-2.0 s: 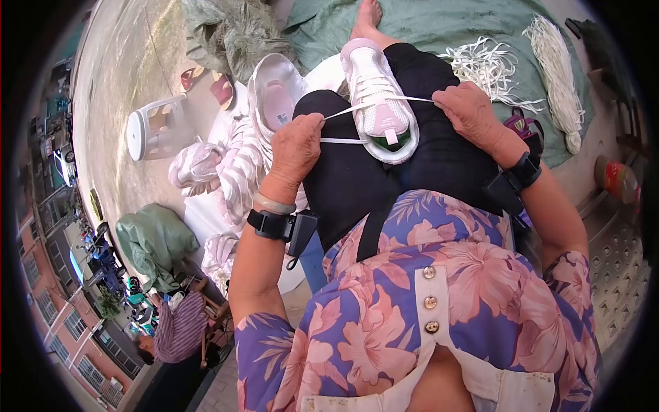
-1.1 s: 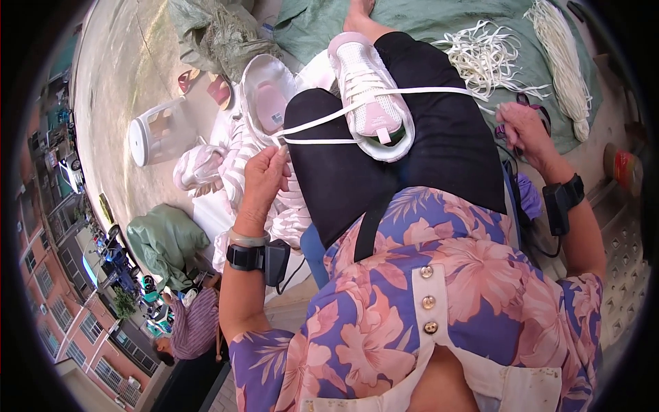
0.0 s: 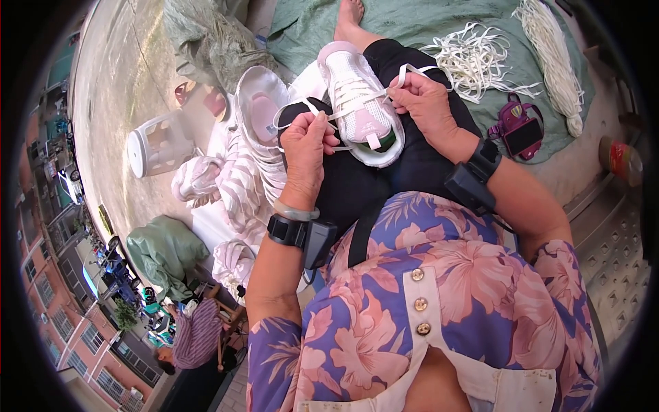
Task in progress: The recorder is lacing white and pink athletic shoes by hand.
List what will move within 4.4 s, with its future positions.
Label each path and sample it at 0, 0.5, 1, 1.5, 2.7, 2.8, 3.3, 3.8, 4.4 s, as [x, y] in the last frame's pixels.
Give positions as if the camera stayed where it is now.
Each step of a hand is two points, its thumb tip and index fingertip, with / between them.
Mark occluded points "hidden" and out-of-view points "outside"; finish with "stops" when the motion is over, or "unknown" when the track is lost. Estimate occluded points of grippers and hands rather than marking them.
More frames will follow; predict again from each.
white shoelace: [359, 98] [359, 101] [356, 100] [360, 98] [350, 88] [349, 89] [357, 101] stops
left hand: [322, 113]/[326, 119] [329, 120]/[331, 125] [331, 109]/[334, 117] [336, 110]/[339, 120] [347, 122]/[344, 117] [345, 121]/[344, 116] [343, 121]/[339, 109] [332, 117]/[330, 110] [344, 100]/[339, 109]
right hand: [389, 89]/[388, 89] [386, 94]/[388, 91] [382, 106]/[386, 95] [390, 106]/[390, 95] [356, 120]/[358, 113] [354, 119]/[355, 111] [408, 122]/[409, 117] [485, 132]/[480, 119] [405, 132]/[399, 108]

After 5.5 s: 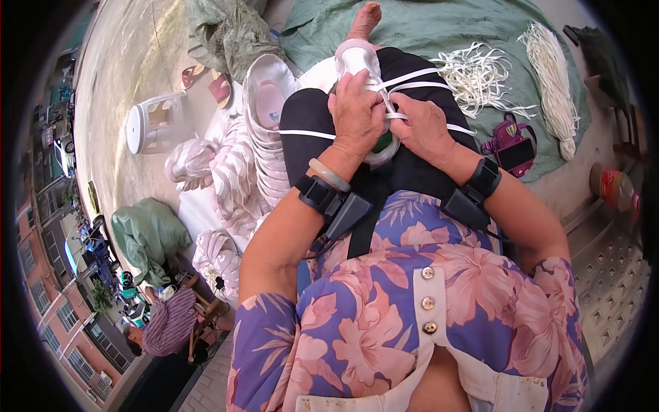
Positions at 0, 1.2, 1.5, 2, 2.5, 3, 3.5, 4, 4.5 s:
white shoelace: [379, 89] [368, 101] [366, 100] [367, 101] [367, 101] [367, 104] [368, 105] [365, 107] [365, 100]
left hand: [380, 107]/[382, 102] [261, 166]/[256, 157] [332, 122]/[328, 104] [333, 104]/[335, 97] [339, 114]/[330, 94] [306, 136]/[308, 132] [242, 179]/[243, 176] [338, 243]/[339, 242] [436, 206]/[424, 203]
right hand: [395, 119]/[399, 105] [395, 112]/[402, 103] [393, 97]/[401, 95] [396, 93]/[391, 100] [402, 107]/[406, 103] [472, 121]/[469, 115] [496, 133]/[489, 121] [436, 111]/[422, 99] [412, 137]/[413, 134]

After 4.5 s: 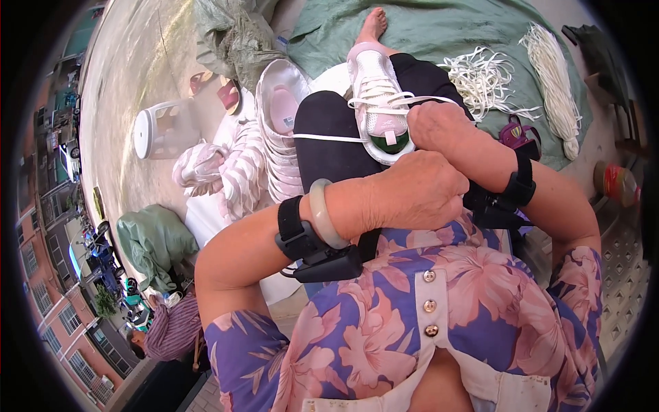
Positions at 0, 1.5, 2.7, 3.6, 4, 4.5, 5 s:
white shoelace: [380, 101] [387, 97] [387, 93] [378, 95] [371, 95] stops
left hand: [452, 201]/[440, 199] [369, 142]/[369, 153] [313, 117]/[311, 120] [350, 110]/[352, 114] [353, 109]/[356, 115] [361, 109]/[357, 115] [364, 107]/[362, 110]
right hand: [424, 138]/[425, 135] [441, 122]/[441, 131] [415, 104]/[414, 106] [408, 107]/[416, 115] [387, 128]/[386, 134] [380, 125]/[376, 128] [374, 123]/[371, 121]

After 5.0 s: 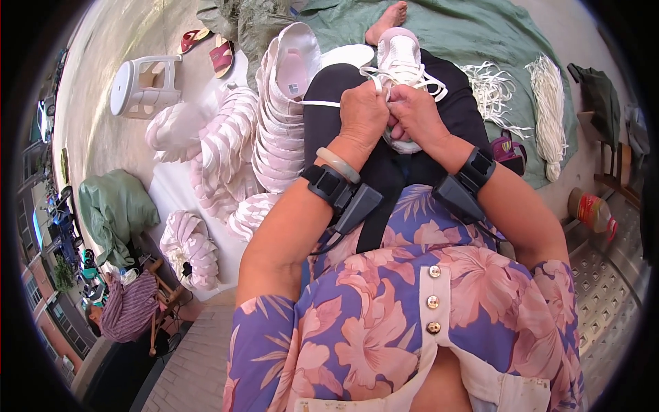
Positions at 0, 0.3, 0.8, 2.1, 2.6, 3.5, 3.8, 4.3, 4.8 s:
white and pink shoe upper: [293, 66] [293, 66] [293, 66] hidden hidden [300, 59] [268, 67] [332, 82] [343, 81]
left hand: [386, 89]/[381, 92] [385, 81]/[377, 86] [377, 79]/[380, 86] [415, 101]/[418, 107] [385, 125]/[383, 131] [289, 76]/[278, 73] [236, 92]/[230, 99] [278, 107]/[272, 112] [318, 127]/[316, 135]
right hand: [392, 108]/[388, 105] [391, 99]/[389, 101] [418, 111]/[424, 114] [427, 91]/[426, 97] [428, 84]/[422, 88] [428, 119]/[438, 119] [426, 109]/[437, 112] [426, 107]/[434, 110] [424, 106]/[432, 110]

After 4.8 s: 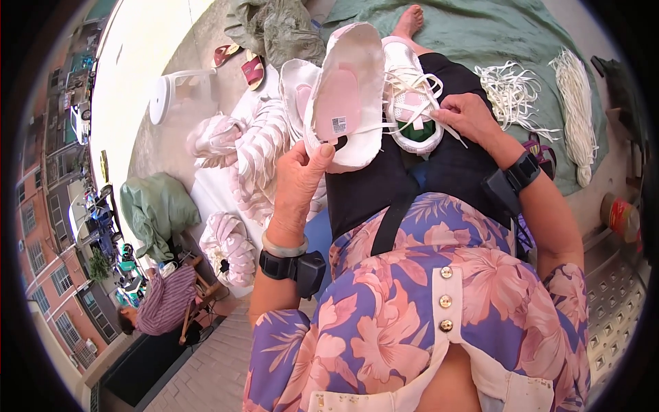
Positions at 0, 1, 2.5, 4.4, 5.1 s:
white and pink shoe upper: [410, 96] [395, 46] hidden hidden hidden
white and pink shoe upper: [345, 99] [414, 105] [416, 106] [411, 97] [411, 97]
white shoelace: hidden hidden hidden [508, 131] [458, 113]
left hand: [325, 142]/[329, 148] [425, 159]/[420, 145] [386, 140]/[384, 134] [472, 158]/[471, 156] [441, 120]/[437, 123]
right hand: [435, 114]/[446, 117] [454, 101]/[450, 104] [441, 128]/[439, 115] [547, 121]/[541, 111] [464, 115]/[458, 112]

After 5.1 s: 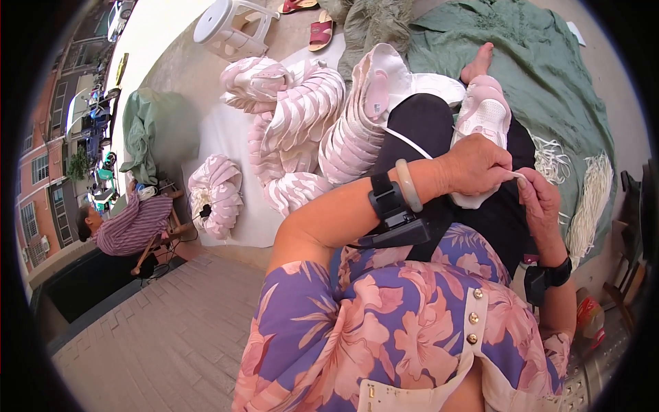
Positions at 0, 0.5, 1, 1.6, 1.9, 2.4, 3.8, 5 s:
white and pink shoe upper: [481, 132] [481, 132] [481, 132] [477, 146] [477, 147] [477, 147] [471, 152] [473, 150]
white shoelace: [517, 175] [501, 162] [493, 155] [483, 131] [482, 130] [481, 129] [475, 131] [476, 131]
left hand: [503, 175]/[497, 174] [468, 162]/[468, 160] [484, 160]/[489, 154] [476, 133]/[472, 124] [476, 132]/[473, 123] [475, 131]/[470, 122] [469, 138]/[470, 126] [468, 122]/[462, 122]
right hand: [520, 179]/[514, 173] [534, 169]/[531, 167] [498, 165]/[496, 155] [498, 141]/[497, 138] [496, 139]/[495, 137] [496, 137]/[494, 134] [482, 136]/[484, 136] [484, 138]/[484, 138]

